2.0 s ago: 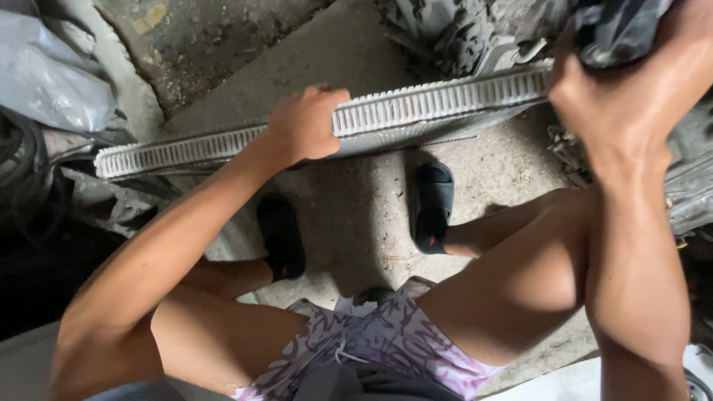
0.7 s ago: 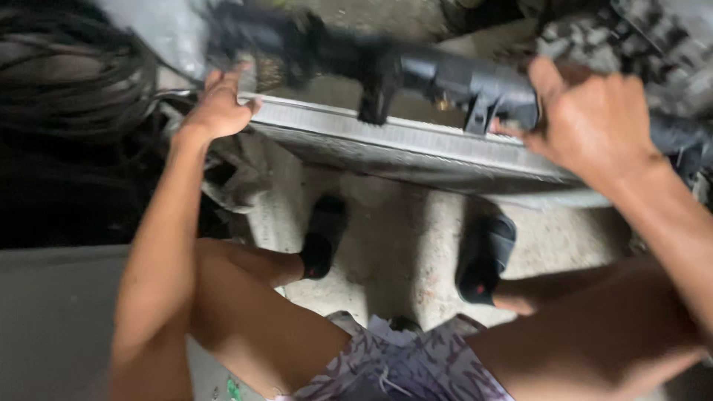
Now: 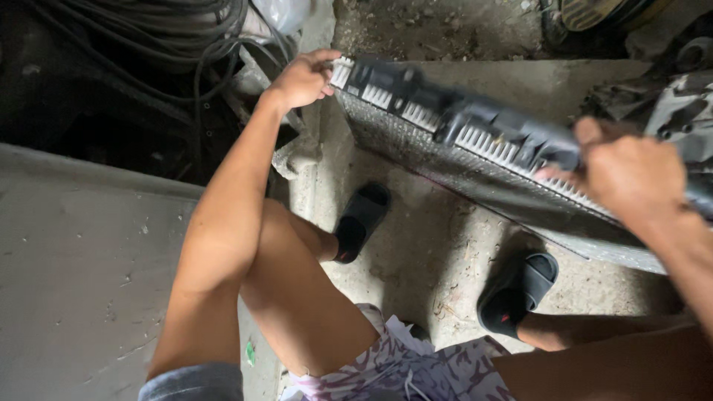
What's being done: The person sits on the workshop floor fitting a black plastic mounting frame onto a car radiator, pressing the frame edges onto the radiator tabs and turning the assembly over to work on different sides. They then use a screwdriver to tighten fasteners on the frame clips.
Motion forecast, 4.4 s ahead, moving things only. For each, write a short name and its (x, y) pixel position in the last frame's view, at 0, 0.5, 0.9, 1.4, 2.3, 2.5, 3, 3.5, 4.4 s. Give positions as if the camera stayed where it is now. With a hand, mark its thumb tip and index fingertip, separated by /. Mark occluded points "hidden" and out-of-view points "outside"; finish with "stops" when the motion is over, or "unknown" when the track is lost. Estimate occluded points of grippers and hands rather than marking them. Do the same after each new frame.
silver finned car radiator core: (507, 186) (502, 190) (501, 191) (493, 193) (526, 200) (523, 197) (518, 196) (516, 194) (511, 191)
long black plastic radiator frame: (535, 136) (521, 137) (512, 139) (503, 143) (547, 173) (546, 175) (542, 171) (541, 169) (534, 164)
left hand: (330, 72)/(340, 56) (325, 61)/(337, 56) (336, 49)/(338, 66) (335, 50)/(337, 71) (335, 53)/(341, 58) (325, 56)/(336, 59) (331, 63)/(338, 63) (347, 49)/(347, 51) (338, 58)/(339, 64)
right hand: (550, 183)/(605, 151) (519, 182)/(572, 145) (504, 183)/(555, 140) (487, 179)/(538, 138) (652, 163)/(679, 142) outside outside outside outside

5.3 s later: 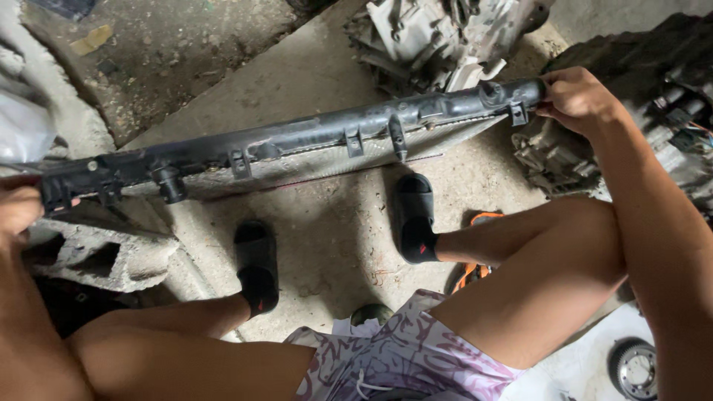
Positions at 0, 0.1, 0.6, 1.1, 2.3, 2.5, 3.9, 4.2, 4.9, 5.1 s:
silver finned car radiator core: (306, 164) (306, 165) (307, 162) (304, 164) (303, 167) (308, 165) (301, 170) (297, 163) (310, 172) (318, 172)
long black plastic radiator frame: (303, 134) (302, 135) (302, 133) (300, 135) (298, 136) (302, 135) (288, 138) (286, 132) (303, 142) (308, 142)
left hand: (59, 169)/(74, 173) (58, 170)/(73, 173) (44, 179)/(64, 182) (41, 183)/(67, 185) (39, 195)/(49, 181) (61, 198)/(53, 170) (43, 139)/(29, 140) (179, 195)/(157, 135) (208, 186)/(211, 148) (214, 189)/(200, 152)
right hand: (537, 93)/(526, 91) (542, 95)/(531, 92) (541, 92)/(532, 91) (539, 72)/(535, 92) (536, 77)/(538, 82) (528, 78)/(543, 87) (321, 158)/(324, 117) (325, 149)/(312, 112) (352, 148)/(326, 112) (337, 156)/(326, 119)

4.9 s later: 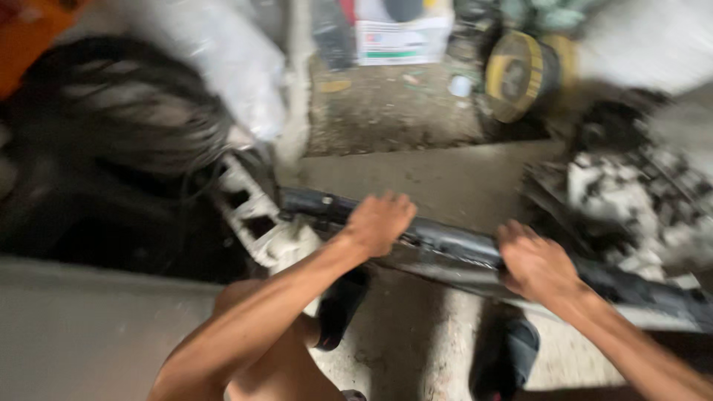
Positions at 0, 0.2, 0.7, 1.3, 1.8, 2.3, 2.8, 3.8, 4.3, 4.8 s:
silver finned car radiator core: (468, 276) (479, 282) (465, 283) (463, 289) (461, 288) (462, 284) (467, 282) (472, 279) (484, 268) (468, 221)
long black plastic radiator frame: (477, 250) (485, 254) (476, 246) (474, 251) (473, 251) (472, 248) (474, 254) (477, 257) (490, 241) (480, 191)
left hand: (383, 237)/(404, 213) (390, 244)/(398, 213) (282, 210)/(301, 187) (282, 197)/(297, 188) (283, 204)/(288, 198) (282, 200)/(289, 193) (288, 197)/(285, 200) (451, 264)/(471, 239) (465, 251)/(486, 223) (443, 196)/(469, 172)
right hand: (515, 279)/(508, 237) (500, 278)/(507, 243) (488, 263)/(511, 245) (482, 276)/(501, 241) (482, 278)/(493, 243) (489, 268)/(495, 234) (481, 270)/(489, 237) outside outside outside

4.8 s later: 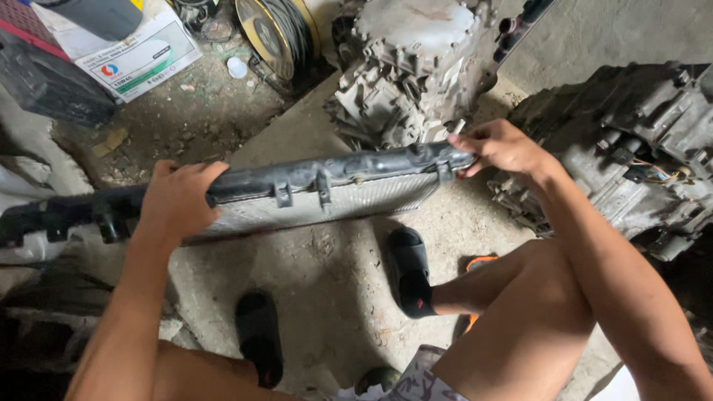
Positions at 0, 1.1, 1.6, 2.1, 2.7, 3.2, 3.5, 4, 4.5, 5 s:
silver finned car radiator core: (251, 216) (192, 171) (213, 181) (227, 186) (222, 181) (236, 192) (233, 184) (235, 178) (245, 186) (253, 166)
long black plastic radiator frame: (239, 185) (177, 175) (194, 184) (208, 189) (207, 183) (208, 180) (205, 173) (206, 168) (204, 157) (200, 137)
left hand: (219, 208)/(224, 172) (157, 187)/(167, 154) (176, 173)/(193, 155) (197, 162)/(211, 158) (182, 158)/(183, 128) (227, 161)/(210, 178) (227, 160)/(209, 177) (230, 165)/(204, 180) (228, 155)/(198, 163) (227, 127)/(170, 118)
right hand: (453, 138)/(458, 154) (394, 227)/(408, 227) (360, 350)/(376, 336) (334, 382)/(352, 359) (331, 385)/(343, 375) (329, 387)/(345, 378) (320, 365)/(334, 332) (305, 354)/(307, 324) (248, 372)/(252, 347) (190, 362)/(199, 336)

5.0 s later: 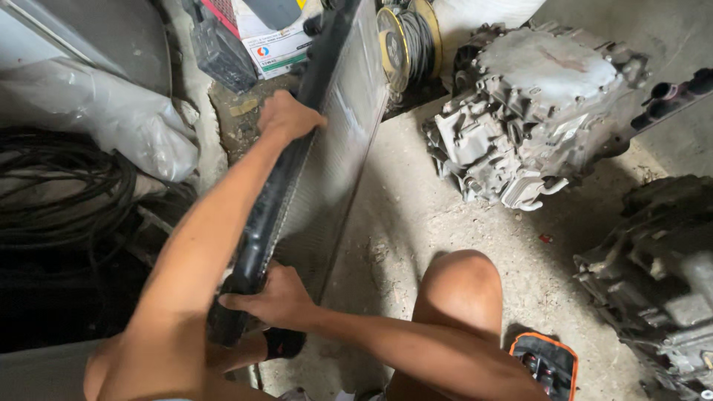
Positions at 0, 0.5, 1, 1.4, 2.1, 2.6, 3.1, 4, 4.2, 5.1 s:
silver finned car radiator core: (334, 162) (283, 130) (250, 152) (261, 229) (304, 239) (302, 238) (301, 233) (306, 238) stops
long black plastic radiator frame: (301, 125) (222, 81) (159, 87) (244, 194) (300, 212) (298, 211) (300, 200) (305, 209) stops
left hand: (326, 122)/(286, 103) (262, 74)/(221, 56) (176, 128)/(152, 67) (238, 223)/(245, 178) (289, 233)/(299, 206) (286, 232)/(304, 198) (295, 221)/(297, 180) (299, 227)/(304, 184) (301, 229)/(311, 186) (300, 230)/(310, 191)
right hand: (225, 304)/(240, 286) (309, 191)/(331, 155) (583, 69)/outside (499, 222)/(525, 202) (463, 245)/(474, 223) (455, 253)/(466, 228) (521, 234)/(507, 220) (480, 241)/(478, 221) (484, 241)/(480, 221) (483, 233)/(481, 227)

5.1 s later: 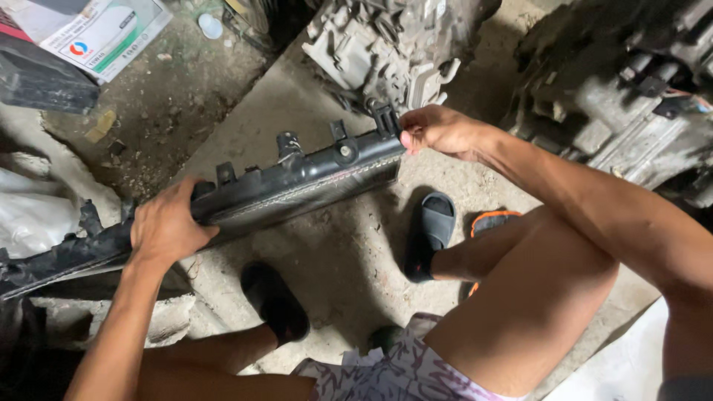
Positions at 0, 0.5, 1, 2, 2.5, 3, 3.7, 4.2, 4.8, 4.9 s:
silver finned car radiator core: (228, 227) (226, 232) (225, 232) (257, 220) (245, 232) (246, 215) (221, 227) (203, 233) (234, 224) (232, 227)
long black plastic radiator frame: (209, 205) (211, 208) (212, 201) (232, 192) (219, 195) (222, 179) (190, 193) (175, 197) (219, 189) (221, 191)
left hand: (215, 228)/(202, 182) (215, 228)/(200, 185) (218, 210)/(199, 180) (215, 173)/(207, 183) (230, 161)/(220, 163) (111, 169)/(110, 160) outside/(11, 242) outside/(7, 247) (192, 167)/(187, 177) (194, 172)/(191, 185)
right hand: (400, 140)/(397, 135) (393, 141)/(408, 144) (402, 136)/(415, 141) (381, 102)/(402, 94) (201, 157)/(217, 117) (225, 147)/(275, 134) (262, 128)/(309, 124) (230, 146)/(274, 134) (213, 164)/(261, 154) (213, 166)/(260, 152)

